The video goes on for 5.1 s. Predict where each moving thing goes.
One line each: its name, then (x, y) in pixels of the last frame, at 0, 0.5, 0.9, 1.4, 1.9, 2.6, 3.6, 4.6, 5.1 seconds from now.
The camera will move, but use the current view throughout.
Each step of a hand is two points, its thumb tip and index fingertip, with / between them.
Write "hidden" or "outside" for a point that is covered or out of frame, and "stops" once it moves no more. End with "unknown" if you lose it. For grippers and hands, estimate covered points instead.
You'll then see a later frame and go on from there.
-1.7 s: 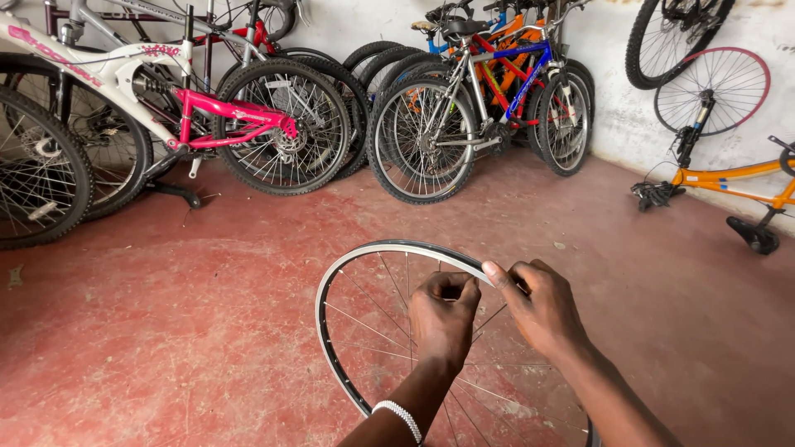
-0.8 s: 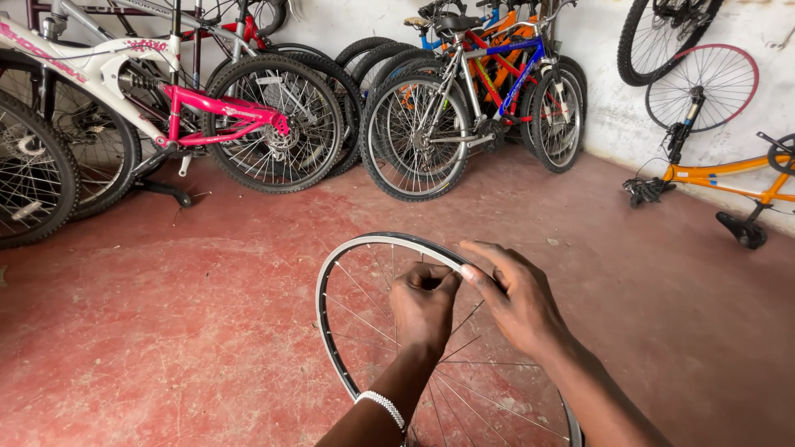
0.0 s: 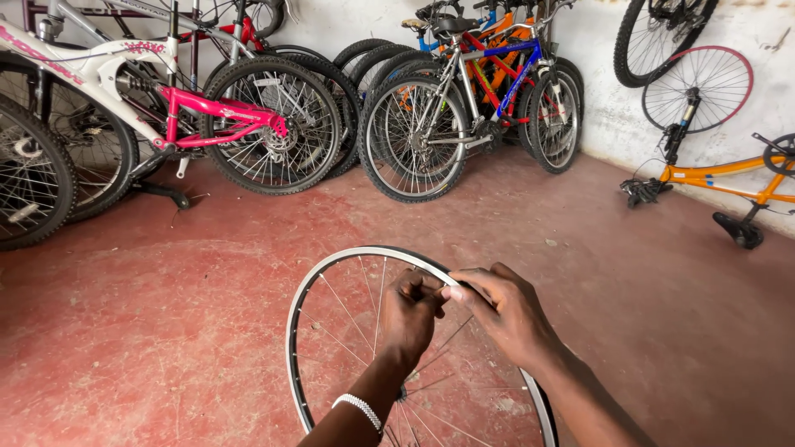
silver spoked bicycle wheel without a tire: (412, 391) (429, 369) (428, 369) (430, 365) (430, 363) (428, 373) (433, 376) (430, 368) (430, 366)
left hand: (452, 292)/(442, 292) (449, 276)/(448, 277) (442, 281)/(440, 282) (448, 279)/(440, 282) (446, 272)/(445, 274) (441, 277)/(446, 279) (447, 284)/(444, 285) (446, 279)/(444, 276) (442, 279)/(443, 274)
right hand: (457, 294)/(444, 275) (469, 302)/(453, 268) (463, 302)/(442, 268) (468, 300)/(441, 263) (470, 296)/(447, 257) (473, 299)/(446, 266) (467, 305)/(443, 269) (468, 297)/(442, 264) (472, 297)/(438, 260)

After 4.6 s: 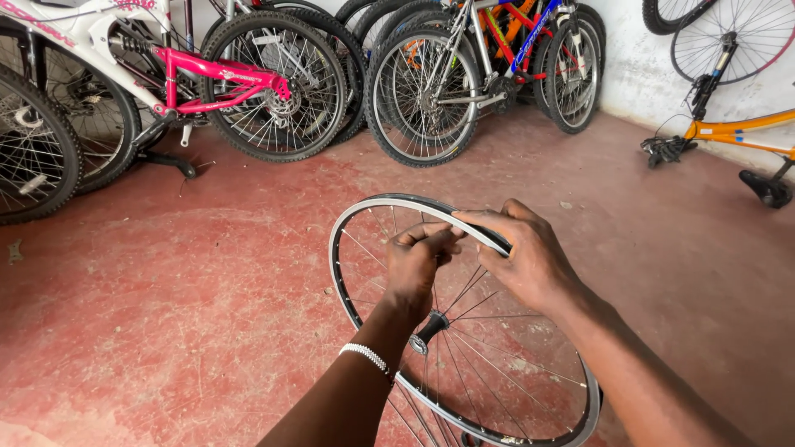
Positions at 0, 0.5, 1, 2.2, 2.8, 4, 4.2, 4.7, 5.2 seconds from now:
left hand: (459, 232)/(457, 230) (455, 234)/(455, 229) (449, 231)/(456, 228) (467, 237)/(455, 234) (461, 234)/(465, 233) (458, 230)/(447, 236) (460, 236)/(447, 239) (461, 234)/(458, 235) (440, 195)/(460, 230)

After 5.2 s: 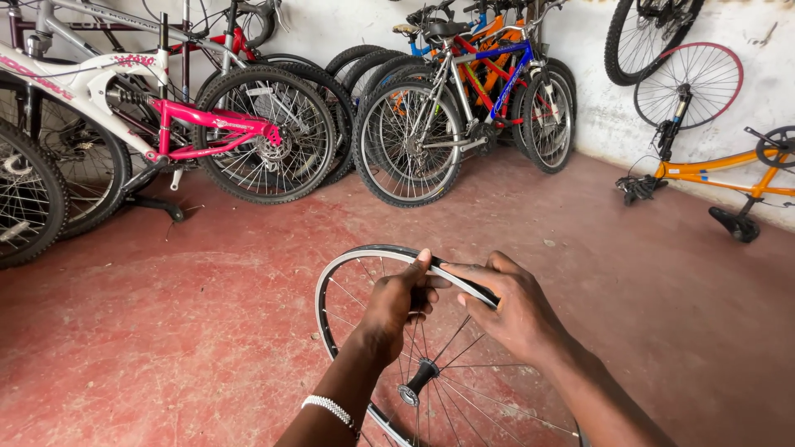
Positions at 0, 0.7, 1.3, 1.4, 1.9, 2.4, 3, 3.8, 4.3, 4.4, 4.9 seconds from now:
silver spoked bicycle wheel without a tire: (430, 371) (434, 381) (441, 382) (439, 382) (437, 387) (439, 385) (440, 388) (440, 391) (441, 387) (441, 386) (453, 396)
left hand: (426, 251)/(446, 283) (439, 264)/(446, 286) (462, 266)/(466, 299) (439, 264)/(445, 298) (416, 278)/(421, 281) (420, 280)/(421, 280) (419, 285)/(418, 271) (431, 283)/(418, 289) (424, 280)/(424, 274) (430, 281)/(428, 278) (458, 290)/(459, 299)
right hand: (466, 301)/(441, 268) (471, 280)/(454, 279) (510, 268)/(507, 279) (517, 269)/(512, 283) (520, 271)/(517, 285) (517, 276)/(497, 274) (523, 282)/(507, 283) (525, 288)/(504, 284) (527, 286)/(507, 281) (527, 280)/(506, 276) (504, 275)/(495, 273)

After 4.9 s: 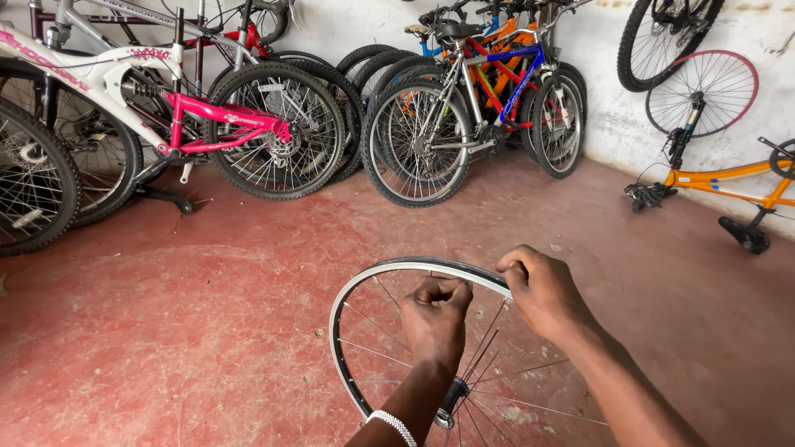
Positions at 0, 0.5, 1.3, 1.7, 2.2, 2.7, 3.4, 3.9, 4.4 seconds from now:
left hand: (467, 288)/(467, 297) (467, 286)/(462, 286) (459, 286)/(443, 293) (461, 287)/(464, 281) (469, 288)/(458, 297) (469, 285)/(467, 294) (465, 290)/(465, 287) (465, 257)/(478, 283) (468, 262)/(476, 284)
right hand: (513, 274)/(504, 272) (506, 276)/(497, 275) (496, 275)/(489, 273) (506, 273)/(498, 270) (510, 274)/(501, 272) (513, 274)/(504, 272) (518, 273)/(507, 271) (519, 272)/(504, 269) (525, 234)/(514, 237)

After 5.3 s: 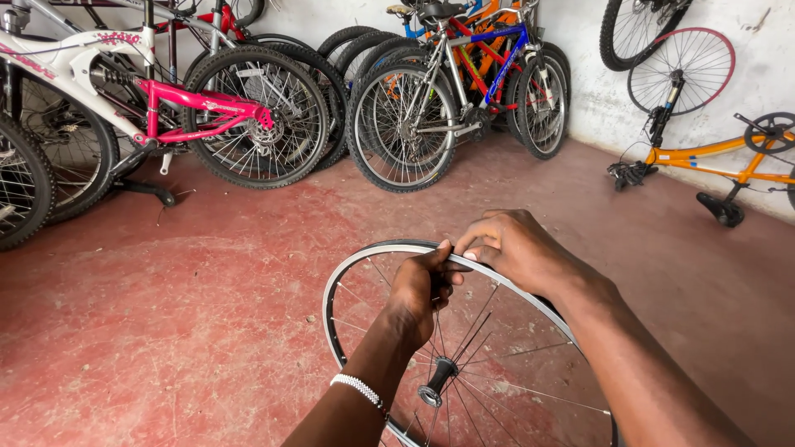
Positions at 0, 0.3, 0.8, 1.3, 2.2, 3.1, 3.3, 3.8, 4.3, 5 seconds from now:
silver spoked bicycle wheel without a tire: (448, 371) (450, 374) (448, 373) (452, 369) (460, 373) (450, 371) (432, 357) (428, 352) stops
left hand: (448, 242)/(459, 265) (449, 242)/(460, 266) (449, 242)/(461, 266) (457, 246)/(464, 269) (431, 263)/(435, 260) (455, 271)/(455, 270) (450, 272)/(448, 270) (443, 273)/(440, 271) (422, 266)/(432, 260) (436, 270)/(439, 266)
right hand: (473, 252)/(463, 255) (471, 254)/(461, 253) (472, 255)/(459, 252) (504, 239)/(508, 256) (542, 247)/(535, 250) (495, 229)/(501, 245) (491, 236)/(496, 251) (489, 247)/(494, 254) (495, 245)/(498, 249) (495, 243)/(499, 248)

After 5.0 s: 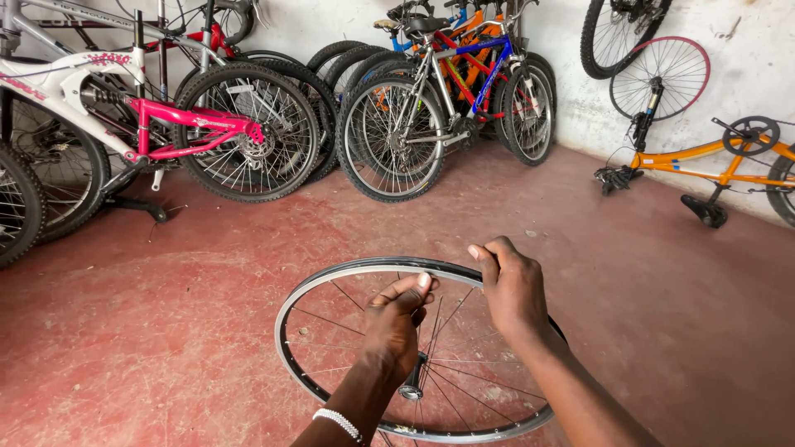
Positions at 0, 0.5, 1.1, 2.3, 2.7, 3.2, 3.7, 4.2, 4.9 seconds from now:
left hand: (423, 283)/(427, 279) (427, 285)/(430, 283) (425, 285)/(430, 281) (440, 258)/(444, 265) (439, 258)/(445, 266) (440, 254)/(437, 275) (432, 254)/(430, 276) (416, 247)/(444, 277) (449, 263)/(465, 280)
right hand: (481, 255)/(485, 260) (469, 256)/(475, 259) (477, 255)/(480, 260) (442, 246)/(442, 239) (450, 256)/(447, 245) (451, 259)/(448, 248) (455, 267)/(453, 260) (458, 267)/(464, 260) (473, 269)/(485, 258)

